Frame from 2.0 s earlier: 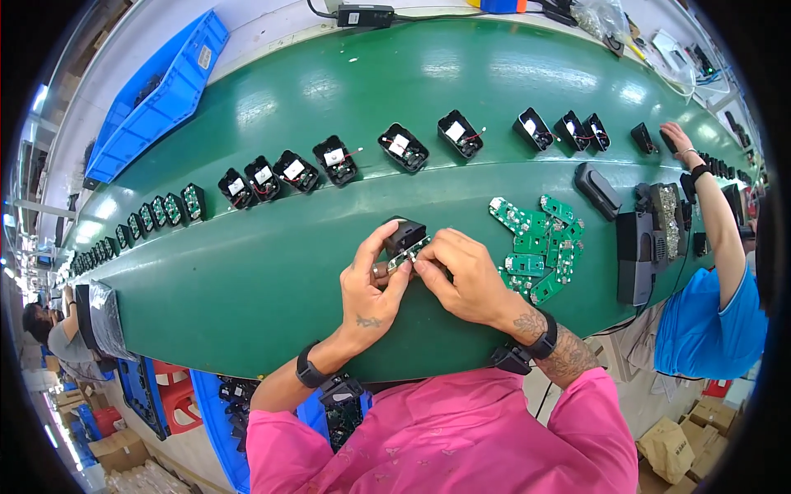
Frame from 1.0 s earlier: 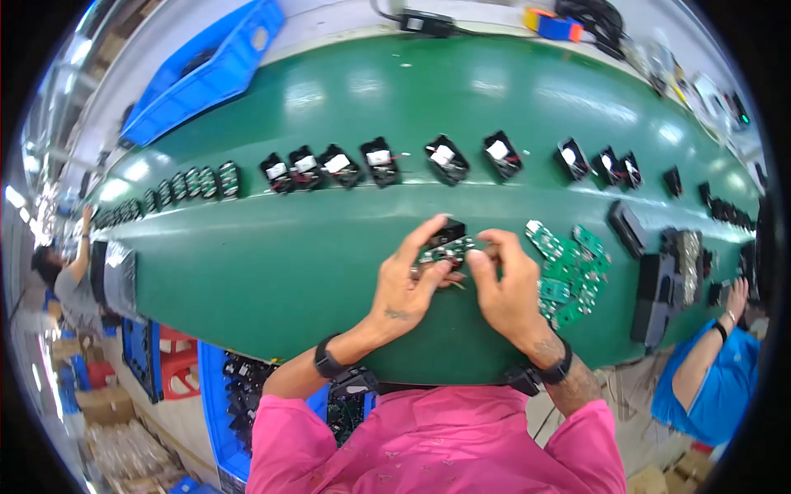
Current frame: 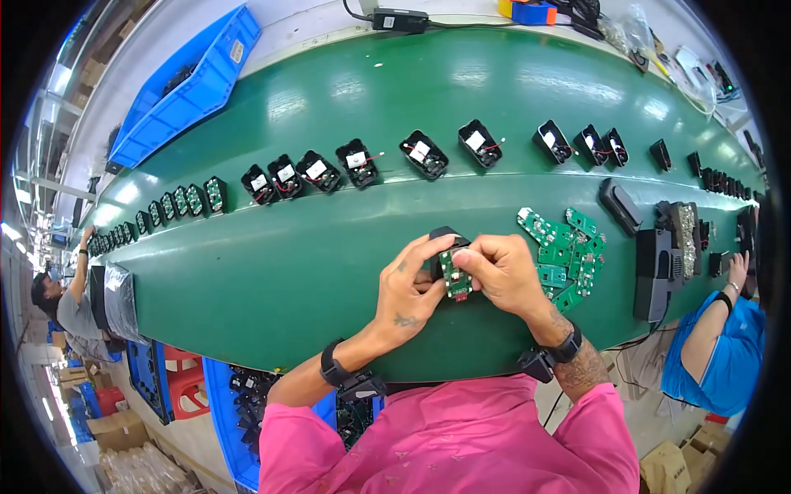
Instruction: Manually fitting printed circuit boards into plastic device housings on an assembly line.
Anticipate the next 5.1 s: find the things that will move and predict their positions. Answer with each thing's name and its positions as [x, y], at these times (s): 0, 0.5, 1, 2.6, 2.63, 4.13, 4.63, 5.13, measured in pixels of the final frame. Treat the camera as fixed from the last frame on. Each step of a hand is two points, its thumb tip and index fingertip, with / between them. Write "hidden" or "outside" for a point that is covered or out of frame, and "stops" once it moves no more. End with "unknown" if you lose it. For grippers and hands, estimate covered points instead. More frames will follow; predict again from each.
black plastic housing: [446, 245] [444, 243] [447, 244] [454, 257] [453, 260] [242, 188] [230, 190] [230, 190]
green circuit board: [455, 273] [447, 267] [454, 256] hidden hidden [243, 184] [228, 188] [228, 188]
left hand: [449, 280]/[448, 237] [431, 263]/[441, 228] [445, 260]/[442, 226] [444, 267]/[447, 251] [444, 268]/[445, 249] [235, 176]/[230, 172] [301, 200]/[279, 151] [282, 189]/[272, 148]
right hand: [454, 254]/[461, 270] [452, 260]/[460, 264] [461, 248]/[470, 255] [460, 275]/[458, 233] [458, 278]/[458, 234] [454, 284]/[450, 265] [451, 289]/[448, 273] [449, 287]/[445, 270]

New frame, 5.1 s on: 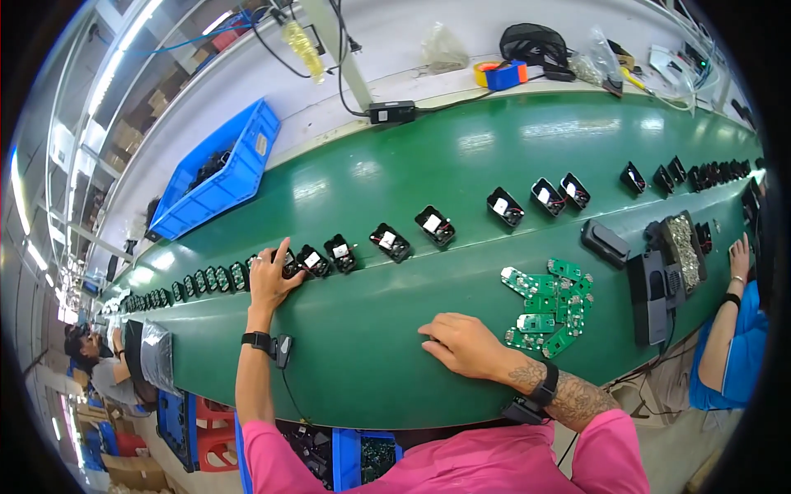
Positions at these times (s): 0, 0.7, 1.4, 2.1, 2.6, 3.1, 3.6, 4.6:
black plastic housing: [268, 268] [368, 345] stops
black plastic housing: [288, 263] [393, 341] stops
black plastic housing: [313, 261] [313, 261] [285, 297] hidden hidden [311, 348] stops
black plastic housing: [340, 253] [340, 253] [310, 294] [334, 344] stops
black plastic housing: [391, 242] [391, 242] [391, 242] [382, 250] [397, 245] [456, 302] [441, 311] [447, 300]
green circuit board: [518, 282] [518, 282] [518, 282] [512, 278] [481, 293] [472, 327] [472, 300] [453, 315]
left hand: [295, 274]/[284, 241] [379, 320]/[348, 258] [323, 303]/[306, 263] [395, 264]/[365, 221] [411, 267]/[379, 212] [467, 333]/[448, 274] [450, 313]/[457, 307] [453, 322]/[440, 281]
right hand: [427, 349]/[424, 336] [434, 333]/[435, 329] [434, 330]/[434, 326] [514, 284]/[521, 268] [474, 304]/[479, 285] [466, 332]/[464, 319] [482, 306]/[475, 288] [468, 318]/[464, 302]

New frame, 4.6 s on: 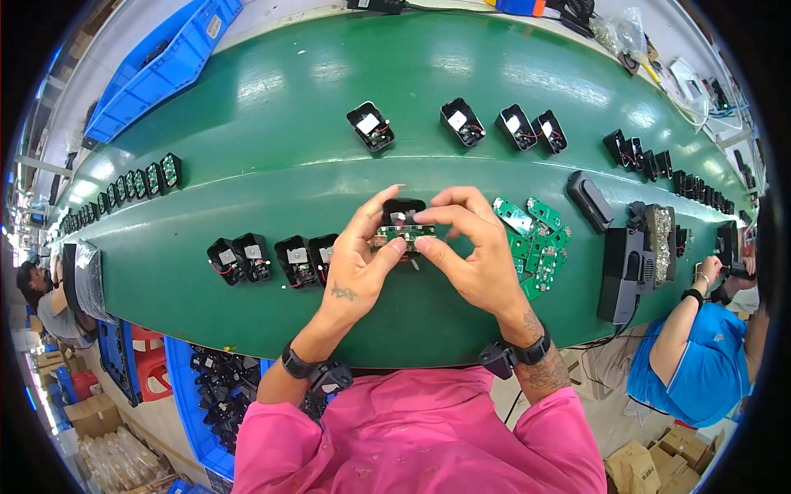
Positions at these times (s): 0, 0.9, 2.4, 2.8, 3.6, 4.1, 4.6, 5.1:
black plastic housing: [403, 216] [407, 216] [411, 225] [407, 221] [406, 228] [293, 137] [298, 133] [298, 133]
green circuit board: [405, 236] [406, 241] [425, 255] [407, 247] [406, 233] [293, 136] [298, 131] [298, 131]
black plastic housing: [370, 127] [370, 127] [370, 127] [370, 127] [370, 127] [370, 127] [353, 131] [431, 198]
green circuit board: [513, 216] [513, 216] [513, 216] [513, 216] [513, 216] [513, 216] [515, 188] [478, 219]
left hand: [404, 244]/[394, 190] [398, 249]/[401, 206] [409, 256]/[404, 206] [388, 242]/[394, 200] [396, 237]/[394, 214] [285, 134]/[287, 122] [362, 147]/[334, 99] [436, 234]/[444, 213]
right hand: [424, 243]/[422, 221] [417, 255]/[423, 251] [429, 230]/[436, 252] [415, 245]/[423, 258] [412, 236]/[407, 196] [479, 213]/[491, 186] [527, 190]/[530, 193] [491, 199]/[474, 201]

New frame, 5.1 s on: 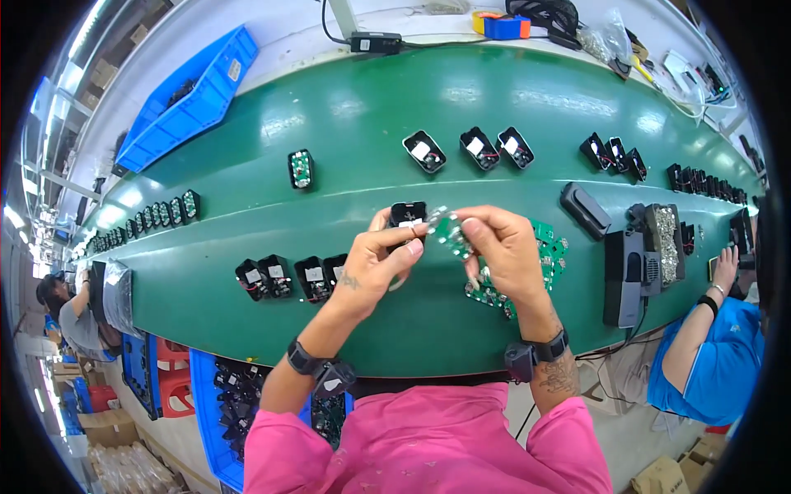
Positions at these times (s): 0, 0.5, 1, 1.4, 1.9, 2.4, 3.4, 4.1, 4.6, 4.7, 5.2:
black plastic housing: [408, 219] [408, 229] [430, 234] [423, 239] [425, 235] [423, 230] [442, 236] [450, 259] [451, 243] stops
green circuit board: [450, 233] [436, 252] [431, 256] [448, 248] [428, 275] [442, 256] [441, 256] [441, 263] [450, 249] stops
left hand: [421, 252]/[429, 233] [422, 263]/[430, 252] [442, 275]/[421, 213] [437, 272]/[418, 212] [432, 274]/[441, 258] [434, 268]/[444, 253] [452, 268]/[440, 218] [459, 267]/[456, 230] [453, 258]/[455, 226] [454, 256]/[455, 226] [452, 257]/[448, 218]
right hand: [468, 216]/[455, 219] [446, 240]/[441, 242] [445, 249]/[448, 245] [462, 242]/[455, 217] [443, 266]/[439, 252] [464, 246]/[457, 243] [461, 251]/[455, 246] [452, 257]/[454, 249] [460, 253]/[461, 247] [460, 253]/[462, 245] [472, 245]/[472, 238]

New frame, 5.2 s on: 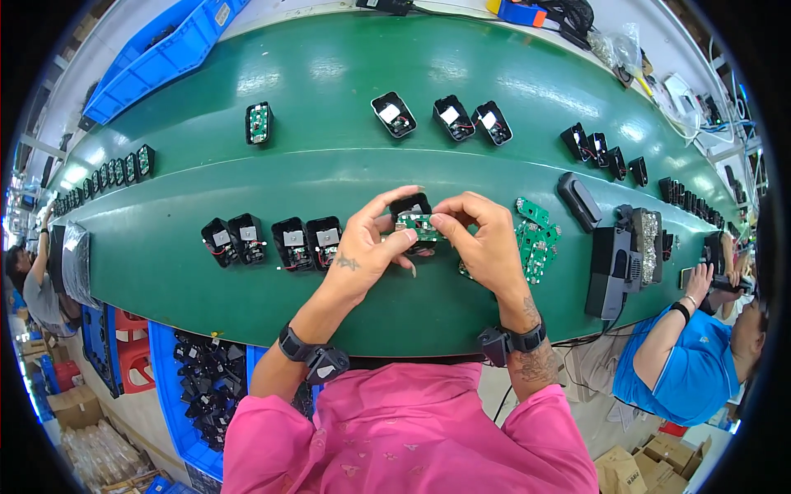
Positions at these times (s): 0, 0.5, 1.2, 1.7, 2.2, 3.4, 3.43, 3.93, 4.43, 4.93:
black plastic housing: [412, 212] [422, 223] [416, 216] [413, 201] [428, 205] [426, 211] [426, 212] [427, 202] [440, 204] [401, 208]
green circuit board: [418, 227] [418, 229] [421, 233] [429, 212] [443, 217] [429, 217] [429, 218] [431, 210] [443, 218] [421, 203]
left hand: [413, 231]/[412, 188] [430, 240]/[426, 199] [410, 244]/[422, 187] [422, 233]/[409, 181] [434, 241]/[423, 183] [423, 218]/[424, 191] [423, 218]/[423, 191] [426, 223]/[419, 180] [429, 235]/[430, 178] [386, 226]/[398, 175]
right hand: [436, 220]/[437, 212] [427, 233]/[429, 224] [439, 245]/[443, 245] [443, 220]/[446, 218] [457, 217]/[454, 223] [443, 223]/[453, 227] [442, 221]/[451, 221] [442, 224]/[452, 227] [457, 234]/[464, 236] [446, 218]/[448, 228]

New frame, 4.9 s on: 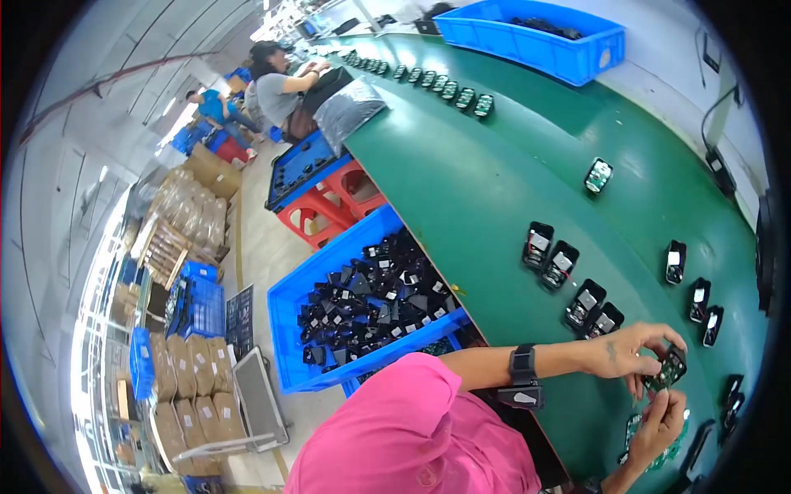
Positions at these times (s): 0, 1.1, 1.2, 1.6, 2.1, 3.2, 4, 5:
black plastic housing: [665, 364] [627, 303] [624, 302] [620, 301] [623, 300] [629, 322] [624, 326] [600, 176]
green circuit board: [669, 369] [636, 313] [631, 311] [631, 314] [627, 328] [625, 336] [627, 328] hidden
left hand: [652, 367]/[678, 342] [621, 321]/[638, 278] [621, 314]/[636, 277] [623, 321]/[634, 283] [623, 317]/[636, 286] [611, 328]/[642, 298] [622, 324]/[633, 310] [617, 208]/[620, 162]
right hand: [665, 389]/[658, 396] [613, 336]/[646, 310] [609, 338]/[641, 316] [603, 338]/[636, 317] [625, 342]/[640, 334] [629, 344]/[625, 356] [628, 334]/[644, 311] [687, 391]/[690, 390]

